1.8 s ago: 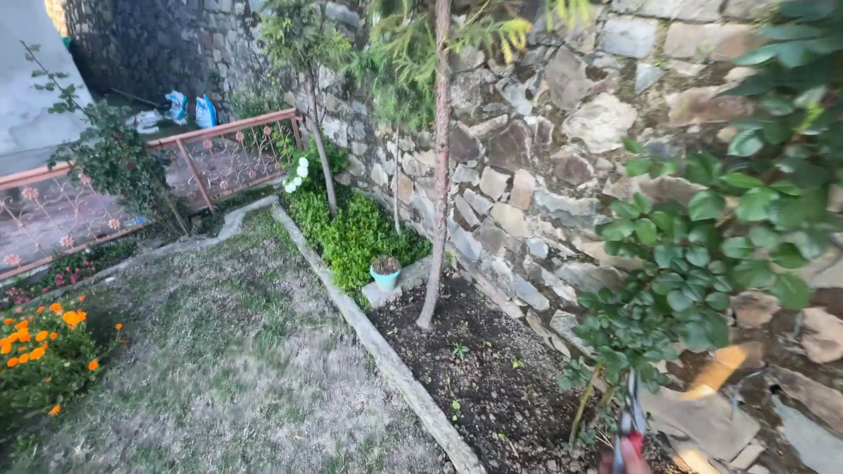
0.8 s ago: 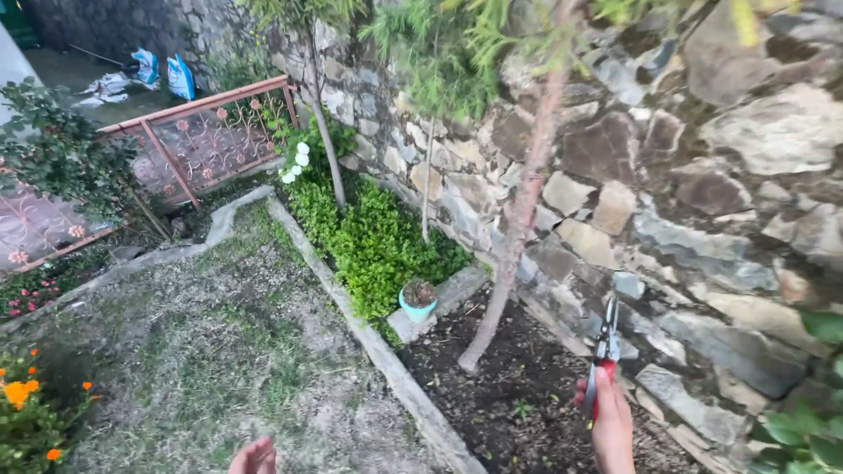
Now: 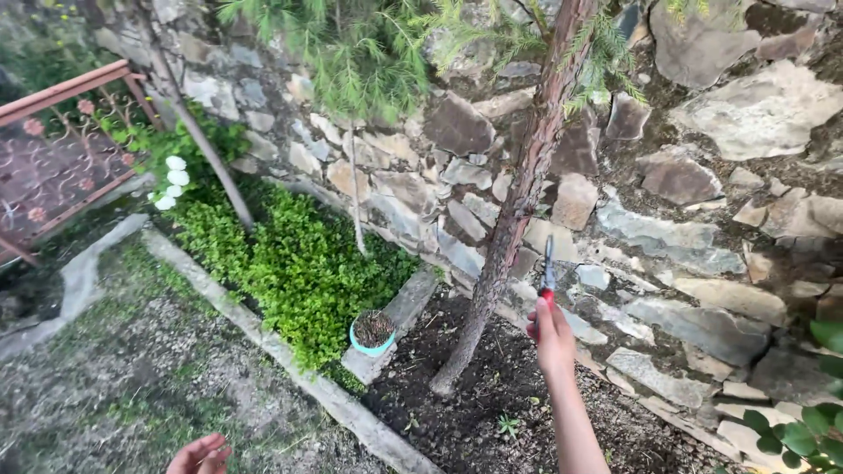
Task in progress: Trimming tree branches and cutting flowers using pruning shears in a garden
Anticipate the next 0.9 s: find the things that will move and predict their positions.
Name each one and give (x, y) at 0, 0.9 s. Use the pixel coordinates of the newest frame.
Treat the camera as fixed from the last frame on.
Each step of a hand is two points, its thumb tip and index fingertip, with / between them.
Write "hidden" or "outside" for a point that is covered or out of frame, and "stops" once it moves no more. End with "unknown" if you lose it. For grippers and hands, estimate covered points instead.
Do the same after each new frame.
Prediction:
red-handled pruning shears: (547, 286) (578, 282)
left hand: (217, 447)/(215, 435) (276, 403)/(283, 392)
right hand: (541, 302)/(536, 305) (576, 298)/(568, 308)

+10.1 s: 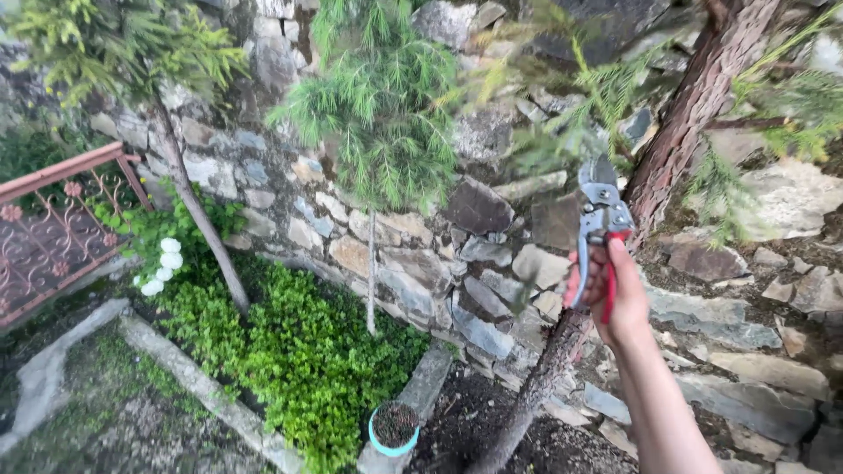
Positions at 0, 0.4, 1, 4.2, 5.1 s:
red-handled pruning shears: (602, 226) (663, 295) (606, 409) hidden hidden
right hand: (623, 240)/(573, 255) (682, 324)/(615, 330) (613, 425)/(593, 434) unknown

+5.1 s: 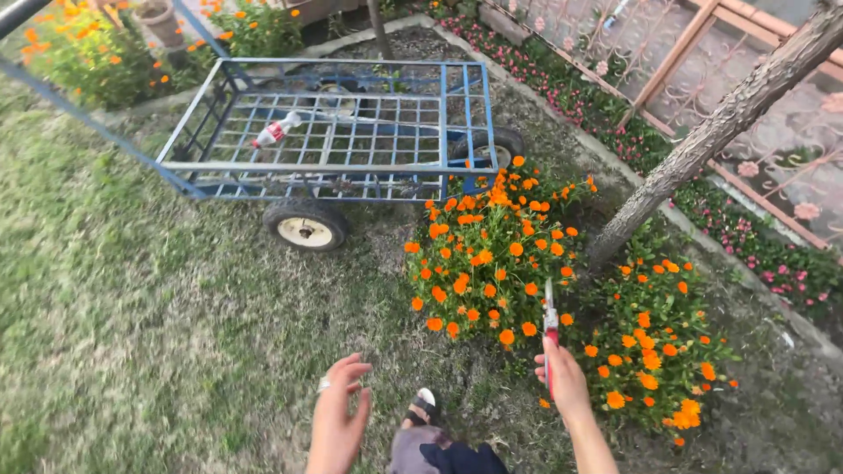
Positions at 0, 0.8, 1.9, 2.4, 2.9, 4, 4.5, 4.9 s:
red-handled pruning shears: (551, 329) (518, 352) hidden outside (469, 453) (454, 473) (486, 473) (523, 473)
bunch of long green weed stalks: hidden hidden hidden hidden hidden (467, 291) (443, 222) (479, 164)
left hand: (365, 392)/(370, 369) (429, 272)/(443, 270) (493, 273)/(489, 274) (489, 267)/(495, 270) (474, 281)/(481, 281) (470, 268)/(458, 269) (454, 215)/(443, 213) (493, 160)/(479, 155)
right hand: (547, 339)/(540, 342) (508, 357)/(500, 365) unknown

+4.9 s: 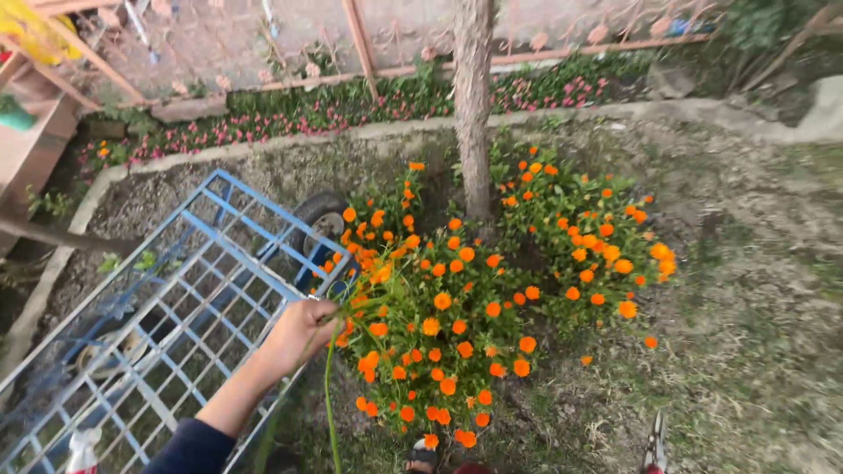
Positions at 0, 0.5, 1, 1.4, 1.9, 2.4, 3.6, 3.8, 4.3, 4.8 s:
red-handled pruning shears: outside outside outside outside outside outside (768, 100) (760, 105) (829, 229) (670, 367)
bunch of long green weed stalks: (335, 329) (467, 234) (651, 220) (664, 206) (604, 151) (683, 111) (642, 123) stops
left hand: (346, 323)/(327, 335) (499, 273)/(469, 279) (741, 238)/(713, 244) (777, 224)/(771, 238) (709, 123)/(696, 131) (757, 55)/(748, 66) (689, 211)/(672, 210) (717, 288)/(698, 287) outside (660, 334)/(653, 329)

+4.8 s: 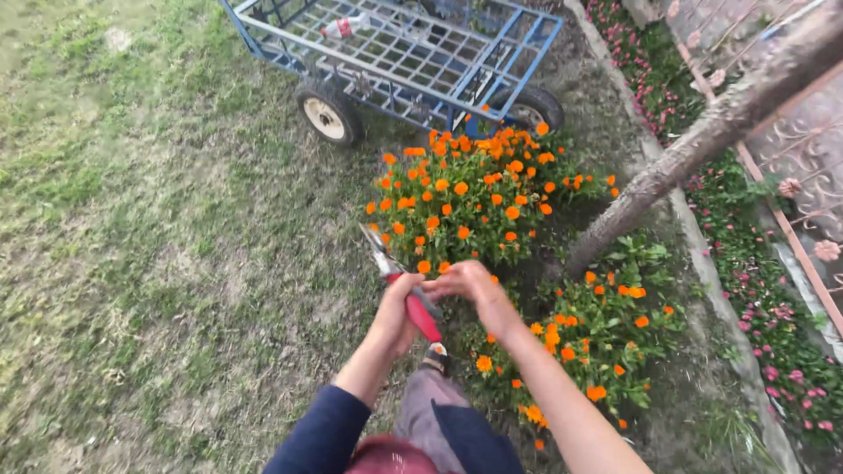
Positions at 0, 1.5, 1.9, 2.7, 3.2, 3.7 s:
red-handled pruning shears: (400, 282) (398, 188) (470, 208) (458, 260) (461, 268) (462, 284)
left hand: (425, 274)/(431, 281) (418, 196)/(410, 190) (459, 218)/(462, 212) (447, 265)/(442, 257) (448, 274)/(446, 264) (445, 288)/(445, 281)
right hand: (468, 267)/(444, 269) (486, 245)/(482, 244) (455, 274)/(456, 278) (476, 247)/(480, 250) (476, 236)/(475, 239) (471, 234)/(478, 238)

